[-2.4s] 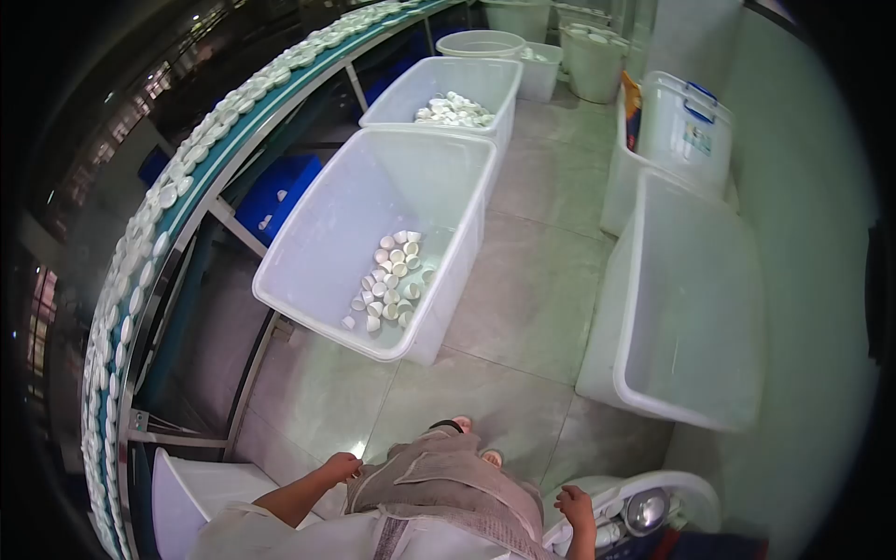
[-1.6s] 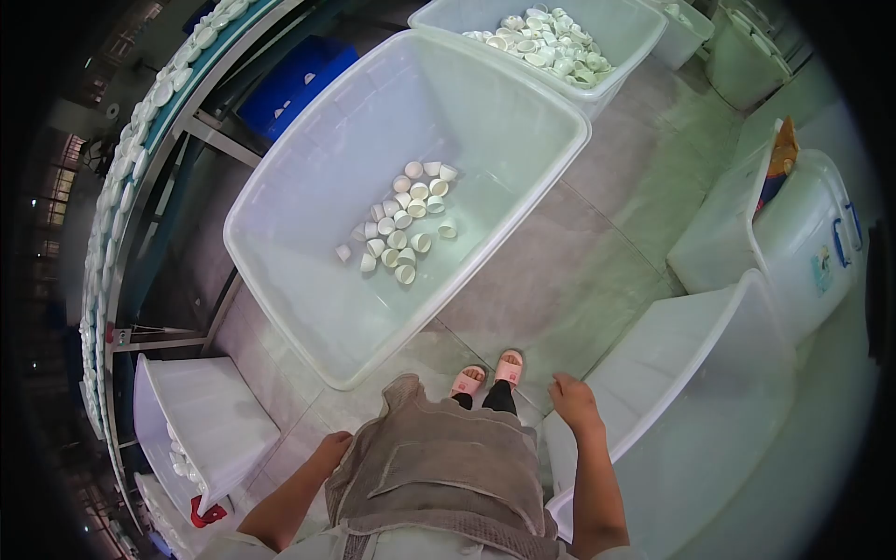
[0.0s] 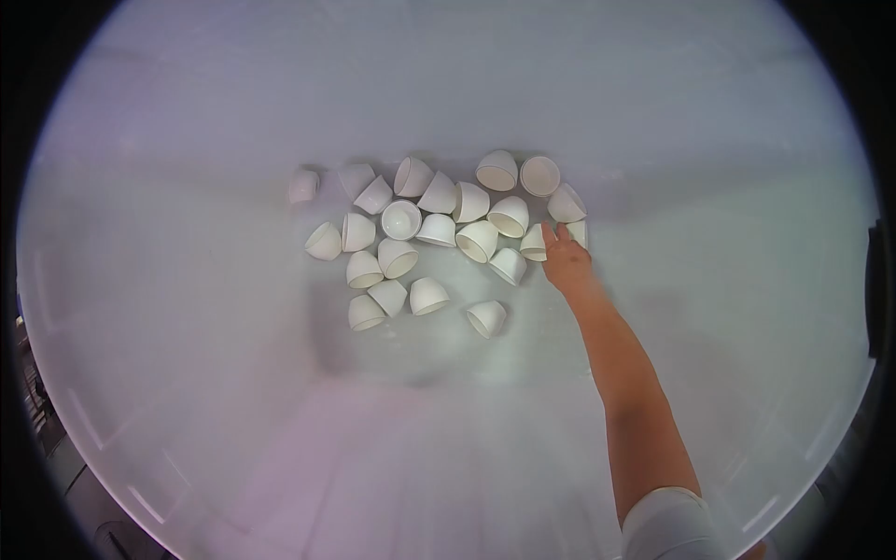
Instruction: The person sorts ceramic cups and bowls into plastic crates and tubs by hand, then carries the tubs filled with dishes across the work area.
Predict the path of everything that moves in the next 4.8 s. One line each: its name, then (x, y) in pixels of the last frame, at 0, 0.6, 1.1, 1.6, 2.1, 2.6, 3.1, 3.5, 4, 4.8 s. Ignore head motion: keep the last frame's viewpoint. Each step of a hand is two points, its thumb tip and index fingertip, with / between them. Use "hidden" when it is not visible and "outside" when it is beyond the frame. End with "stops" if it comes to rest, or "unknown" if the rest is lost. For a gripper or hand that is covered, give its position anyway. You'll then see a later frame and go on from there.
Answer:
large translucent white tub: (448, 280) (448, 280) (447, 337) (455, 351) (455, 407) (487, 395) (457, 472) (501, 531) (583, 467) outside
plain white cup: hidden (511, 443) outside outside outside outside outside hidden hidden hidden

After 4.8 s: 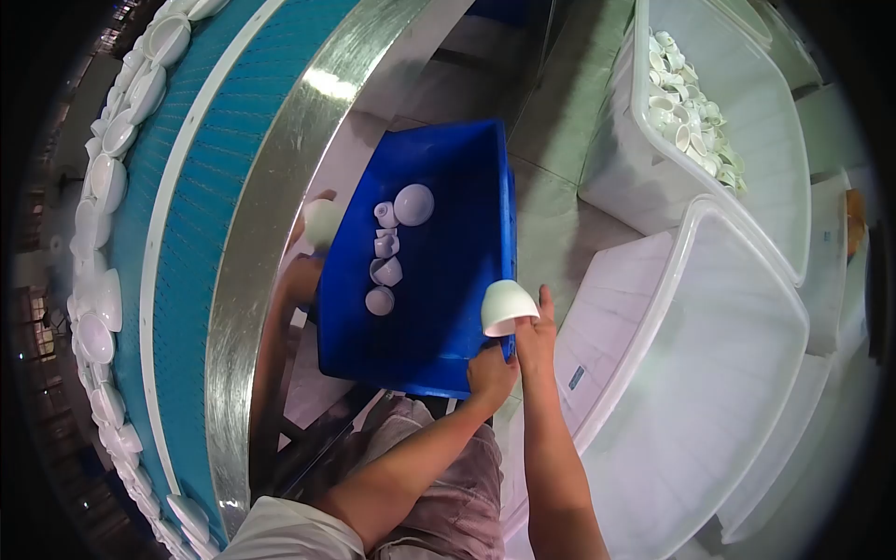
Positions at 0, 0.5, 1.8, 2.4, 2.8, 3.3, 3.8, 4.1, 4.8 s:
plain white cup: (508, 308) (489, 279) (859, 351) (797, 260) (804, 201) stops
blue plastic crate: (420, 259) (428, 256) (802, 234) (813, 178) (825, 170) (825, 155) (823, 143) stops
white ceramic bowl: (413, 204) (416, 200) (738, 136) (758, 151) (758, 151) (781, 161) (794, 142) stops
broken white cup: (385, 214) (386, 208) (671, 111) (708, 129) (708, 129) (708, 129) (766, 129) (792, 153) hidden
broken white cup piece: hidden hidden (667, 125) (711, 155) (711, 155) (711, 155) (711, 155) (711, 155) (746, 184)
left hand: (512, 356)/(498, 352) (320, 277)/(317, 286) (725, 103)/(694, 106) (747, 64)/(731, 58) (765, 60)/(750, 52) (767, 61)/(754, 53) (765, 66)/(751, 54) stops
right hand: (519, 309)/(514, 301) (505, 285)/(502, 274) (839, 356)/(839, 349) (784, 274)/(783, 271) (786, 192)/(784, 205) (790, 166)/(794, 168) (784, 117)/(785, 121) (793, 149)/(796, 134) (796, 159)/(796, 155)

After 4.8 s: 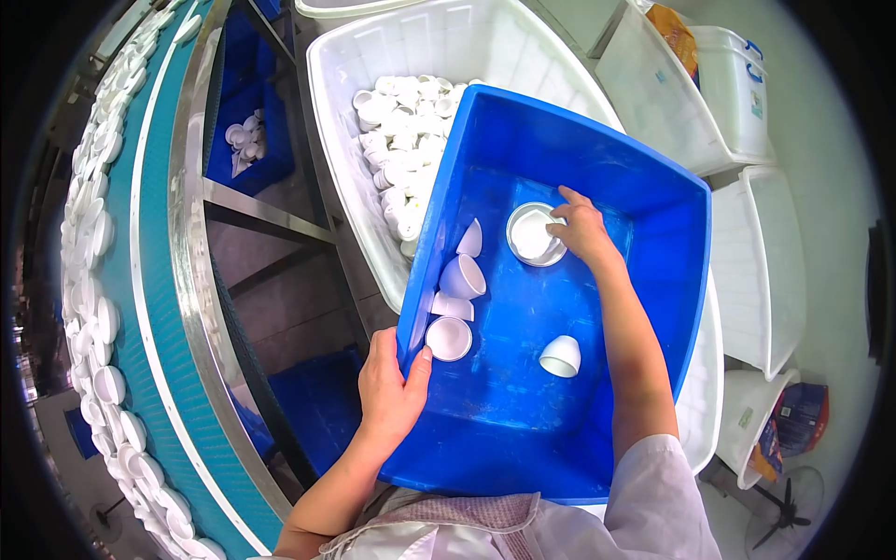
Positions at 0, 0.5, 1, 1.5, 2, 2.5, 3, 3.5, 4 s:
white ceramic bowl: (535, 234) (535, 234) (535, 234) (535, 234) (535, 234) (542, 228) (537, 284) (472, 392) (292, 294)
small white ceramic shard: (470, 239) (472, 242) (535, 234) hidden hidden hidden hidden hidden hidden
curved white ceramic shard: (452, 305) (452, 305) (452, 305) (451, 303) (526, 272) (539, 229) (529, 276) (447, 389) (260, 312)
left hand: (427, 351)/(407, 334) (422, 351)/(403, 336) (423, 352)/(403, 337) (418, 348)/(402, 332) (426, 348)/(408, 333) (436, 341)/(417, 326) (390, 330)/(370, 296) (407, 330)/(466, 325) (215, 296)/(250, 265)
right hand: (554, 225)/(553, 213) (477, 225)/(470, 214) (541, 216)/(537, 212) (473, 309)/(481, 311) (550, 278)/(554, 278) (563, 241)/(560, 236) (575, 290)/(563, 281) (547, 383)/(531, 345) (526, 383)/(561, 325)

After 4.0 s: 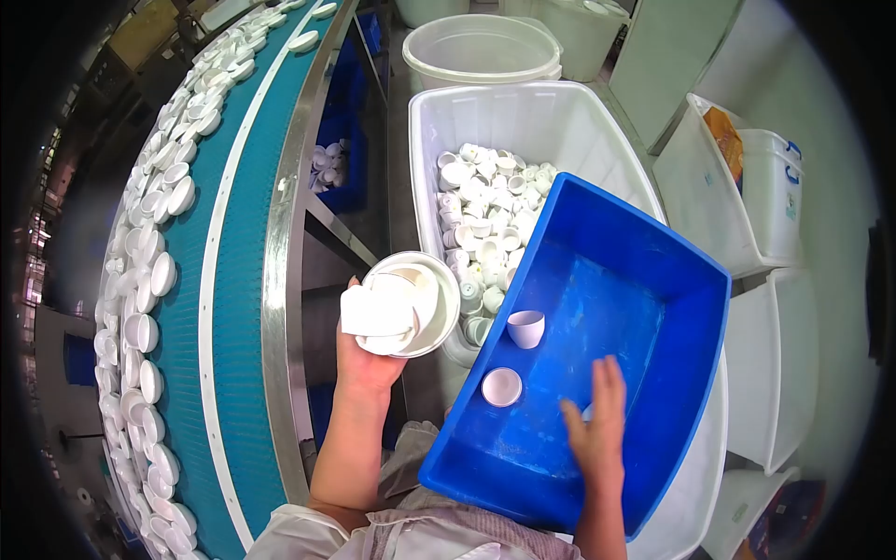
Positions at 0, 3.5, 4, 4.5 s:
blue plastic crate: (585, 357) hidden hidden (628, 233)
white ceramic bowl: (410, 304) hidden (486, 215) (486, 215)
small white teacup: hidden (472, 177) (479, 163) (487, 148)

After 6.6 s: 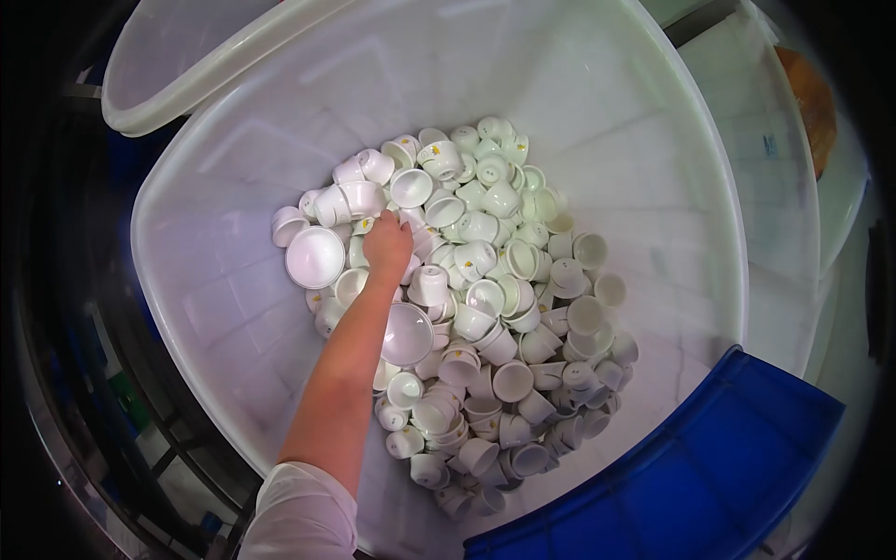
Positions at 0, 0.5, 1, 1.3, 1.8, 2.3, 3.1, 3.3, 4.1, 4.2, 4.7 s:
blue plastic crate: hidden (703, 471) (674, 496) (690, 534) (693, 487) (694, 485) (697, 478) (695, 475) (699, 498) (671, 511) (655, 540)
white ceramic bowl: (405, 333) (405, 333) (405, 333) (405, 333) (405, 333) (405, 333) (376, 319) (378, 327) hidden hidden hidden
white ceramic bowl: (315, 256) (315, 256) (315, 256) (315, 256) (311, 261) (379, 343) (366, 323) (373, 339) hidden hidden outside
pointed white ceramic shard: hidden hidden (226, 429) (62, 372) hidden hidden hidden hidden hidden hidden hidden

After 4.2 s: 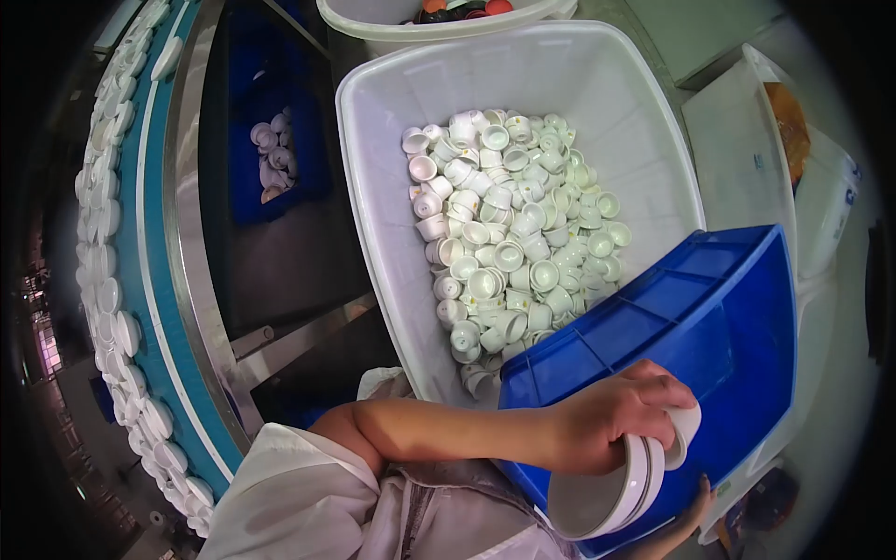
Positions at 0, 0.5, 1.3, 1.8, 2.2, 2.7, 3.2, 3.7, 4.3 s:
blue plastic crate: (665, 371) (655, 396) (677, 356) (678, 373) (680, 396) (671, 382) (685, 350) (679, 365) (687, 367)
white ceramic bowl: (591, 490) (598, 383) hidden hidden hidden hidden hidden hidden hidden
small white teacup: (421, 168) (421, 168) (421, 168) (452, 137) (508, 123) (507, 150) (718, 304) (608, 442) hidden
left hand: (643, 453)/(661, 442) (581, 435)/(587, 419) (438, 176)/(436, 164) (465, 136)/(458, 139) (502, 109)/(506, 110) (503, 113)/(507, 119) (695, 283)/(699, 272) (584, 466)/(587, 460) (596, 219)/(598, 215)
right hand: (704, 471)/(703, 470) (706, 478)/(706, 473) (708, 429)/(717, 431) (712, 433)/(716, 439) (710, 453)/(712, 459) (714, 447)/(716, 450) (717, 448)/(720, 445) (738, 443)/(739, 439) (754, 419)/(756, 417)

